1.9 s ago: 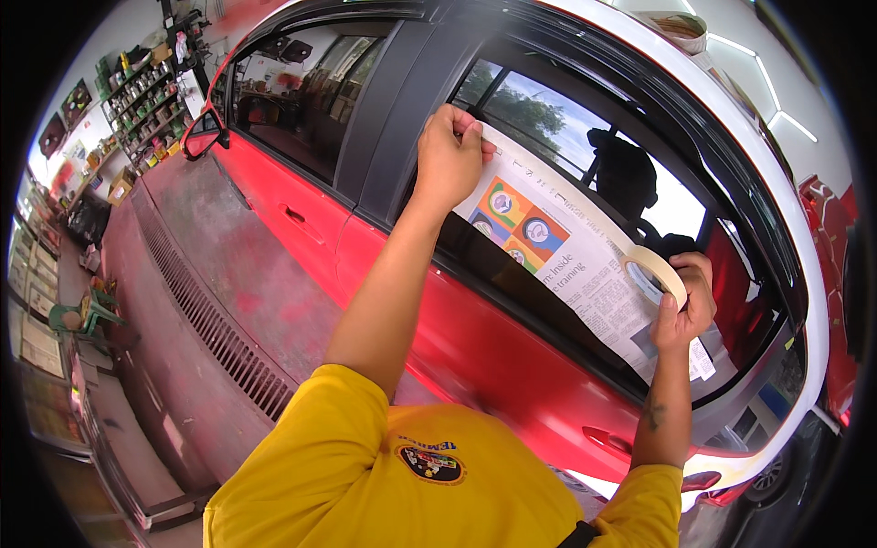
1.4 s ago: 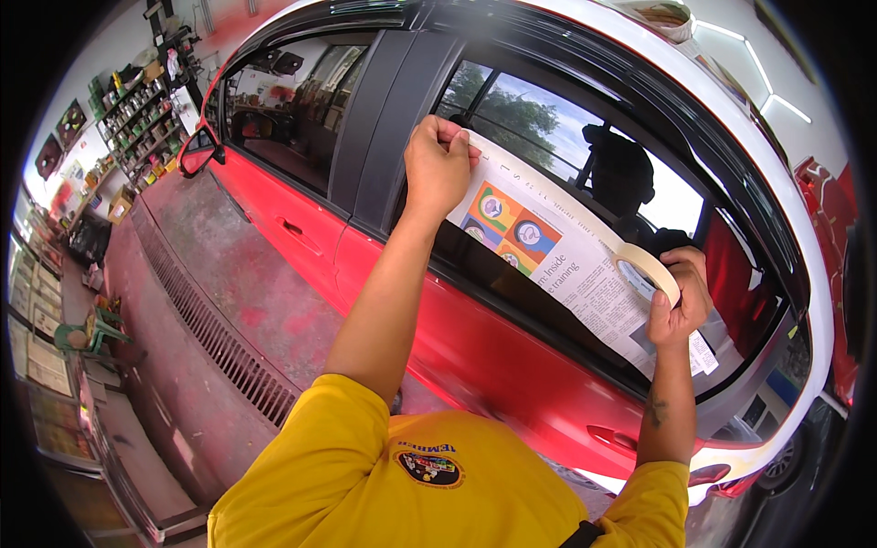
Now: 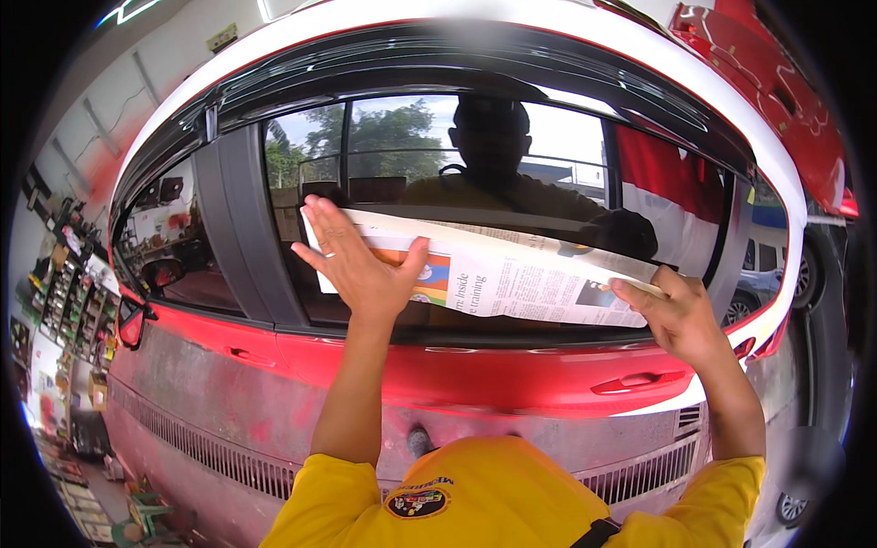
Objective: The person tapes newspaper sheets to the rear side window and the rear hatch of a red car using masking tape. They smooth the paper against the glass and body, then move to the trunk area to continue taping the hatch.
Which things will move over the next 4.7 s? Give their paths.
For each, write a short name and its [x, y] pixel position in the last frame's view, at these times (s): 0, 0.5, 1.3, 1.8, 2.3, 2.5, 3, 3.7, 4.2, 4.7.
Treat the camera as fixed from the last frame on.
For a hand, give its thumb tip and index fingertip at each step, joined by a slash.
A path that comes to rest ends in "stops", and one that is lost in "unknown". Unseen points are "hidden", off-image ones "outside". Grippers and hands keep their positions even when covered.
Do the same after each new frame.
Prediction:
masking tape roll: [650, 289] [633, 261] [729, 306] [720, 286] [719, 284] [707, 331] [705, 425] hidden hidden [752, 260]
newspaper sheet with tan advertisement: hidden hidden hidden hidden hidden hidden [708, 38] hidden [734, 466] [557, 330]
left hand: [421, 239]/[321, 200] [440, 239]/[350, 197] [520, 261]/[455, 207] [597, 279]/[589, 230] [642, 293]/[667, 255] [644, 296]/[671, 256] [665, 47]/[677, 11] unknown
right hand: [641, 306]/[617, 278] [635, 280]/[610, 250] [727, 319]/[715, 294] [724, 301]/[710, 275] [719, 299]/[710, 275] [709, 348]/[712, 330] [725, 408]/[735, 395] unknown

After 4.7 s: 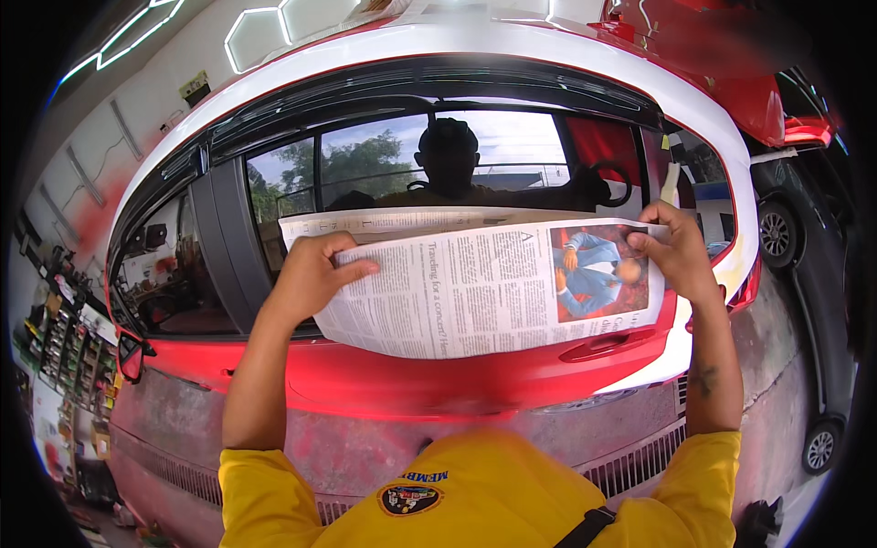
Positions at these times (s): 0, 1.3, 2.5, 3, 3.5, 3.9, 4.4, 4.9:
masking tape roll: [670, 192] [643, 202] [650, 209] [652, 213] [654, 217] [639, 254] [628, 258] [586, 270]
newspaper sheet with tan advertisement: [491, 288] [453, 246] [452, 249] [451, 250] [454, 248] [452, 245] [459, 244] [462, 248]
left hand: [372, 271]/[357, 266] [291, 235]/[298, 223] [284, 235]/[294, 224] [284, 239]/[296, 222] [290, 238]/[299, 224] [339, 252]/[301, 220] [471, 248]/[485, 204] [479, 248]/[500, 210]
right hand: [634, 232]/[640, 226] [615, 227]/[609, 217] [622, 230]/[616, 222] [623, 234]/[616, 225] [622, 232]/[615, 218] [556, 245]/[612, 218] [551, 246]/[612, 221] [515, 255]/[562, 214]

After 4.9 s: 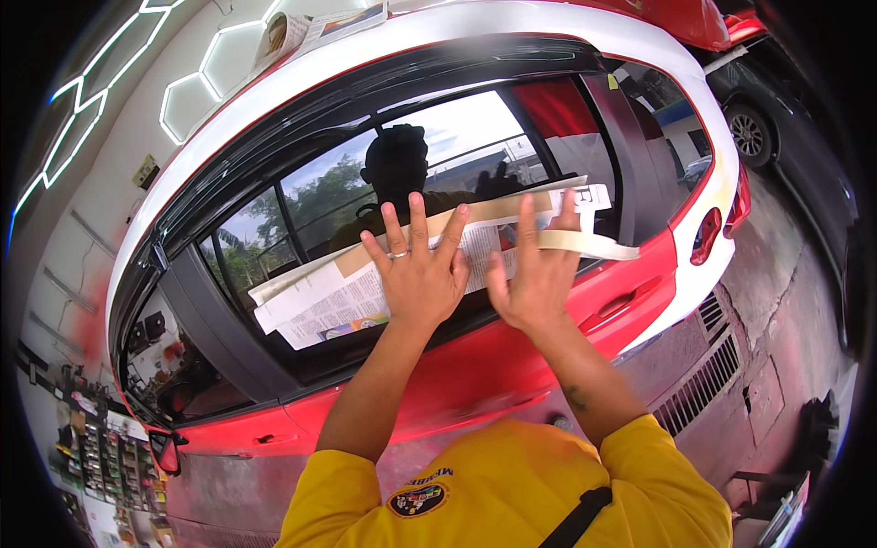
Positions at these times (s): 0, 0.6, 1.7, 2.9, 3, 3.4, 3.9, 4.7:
masking tape roll: [571, 244] [629, 215] [585, 217] [434, 203] [445, 213] [440, 214] [441, 223] [595, 208]
newspaper sheet with tan advertisement: [438, 258] [433, 258] [426, 255] [402, 264] [402, 264] [402, 264] [402, 264] [431, 265]
left hand: [457, 252]/[465, 208] [464, 257]/[462, 211] [483, 240]/[457, 197] [267, 268]/[269, 269] [235, 283]/[239, 287] [256, 269]/[262, 276] [261, 275]/[260, 286] [343, 267]/[261, 269]
right hand: [494, 250]/[528, 194] [569, 206]/[593, 169] [586, 249]/[598, 198] [439, 243]/[453, 214] [445, 242]/[465, 210] [449, 233]/[460, 206] [444, 240]/[461, 215] [597, 218]/[565, 207]

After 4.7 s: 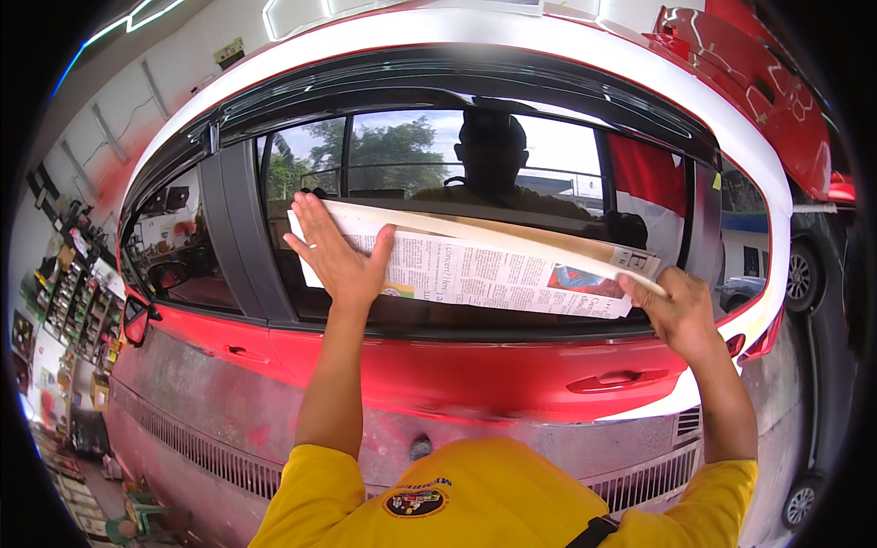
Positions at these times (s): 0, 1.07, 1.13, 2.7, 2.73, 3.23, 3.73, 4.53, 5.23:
masking tape roll: [647, 285] [700, 295] [689, 276] [654, 394] [647, 402] [603, 460] [592, 460] [617, 332] [615, 287]
newspaper sheet with tan advertisement: [473, 263] [491, 262] [490, 261] [487, 252] [481, 252] stops
left hand: [387, 228]/[307, 195] [531, 265]/[492, 199] [526, 264]/[487, 200] [598, 279]/[603, 227] [583, 275]/[587, 222] [332, 237]/[285, 233] [340, 218]/[321, 225] [318, 212]/[288, 210] [399, 281]/[404, 268]
right hand: [643, 294]/[622, 272] [695, 302]/[681, 280] [693, 289]/[675, 265] [674, 382]/[679, 372] [668, 387]/[672, 376] [620, 440]/[635, 426] [608, 438]/[624, 422] [539, 336]/[557, 299] [539, 313]/[553, 271]

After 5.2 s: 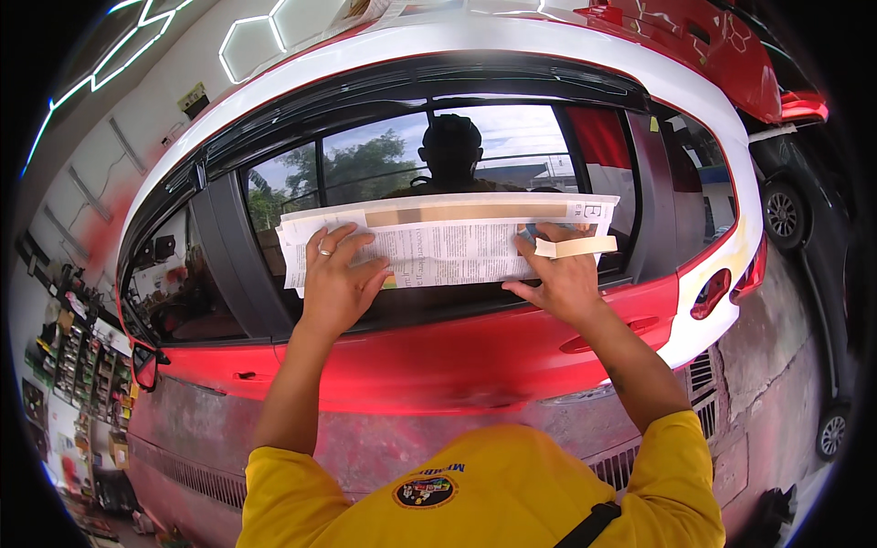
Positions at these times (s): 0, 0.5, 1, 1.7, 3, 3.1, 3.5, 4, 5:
masking tape roll: [582, 247] [606, 135] [557, 247] [656, 255] [598, 299] [539, 266] [381, 224] [739, 371] [807, 431]
newspaper sheet with tan advertisement: [449, 240] [437, 175] [455, 161] [441, 164] [444, 157] [434, 160] [418, 172] [526, 187] [768, 430]
left hand: [381, 276]/[383, 263] [475, 281]/[478, 243] [494, 248]/[487, 204] [345, 252]/[313, 214] [294, 218]/[295, 207] [290, 217]/[290, 207] [273, 254]/[274, 237] [504, 349]/[463, 301] [718, 428]/[725, 417]
right hand: [516, 285]/[519, 242] [538, 160]/[544, 151] [491, 242]/[501, 196] [607, 233]/[620, 201] [527, 276]/[547, 237] [462, 263]/[468, 227] [319, 239]/[310, 224] [563, 357]/[603, 322] [804, 423]/[804, 429]

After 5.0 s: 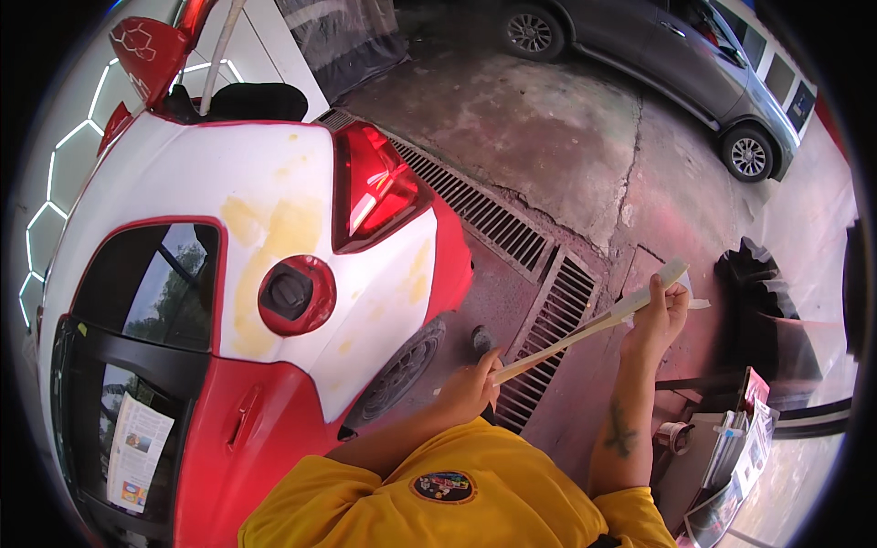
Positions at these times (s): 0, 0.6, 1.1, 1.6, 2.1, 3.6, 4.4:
masking tape roll: [674, 285] [636, 175] [524, 83] [455, 81] [328, 70] [200, 92] [192, 107]
newspaper sheet with tan advertisement: [582, 333] [560, 185] [470, 106] [395, 99] [311, 82] [211, 77] [213, 93]
left hand: [493, 377]/[497, 355] [500, 182]/[500, 178] [426, 117]/[423, 115] [356, 91]/[356, 91] [295, 74]/[293, 73] [215, 78]/[213, 75] [200, 93]/[203, 90]
right hand: [656, 278]/[663, 286] [622, 160]/[637, 162] [502, 79]/[512, 72] [437, 78]/[447, 77] [327, 73]/[323, 73] [202, 85]/[206, 85] [208, 96]/[205, 94]

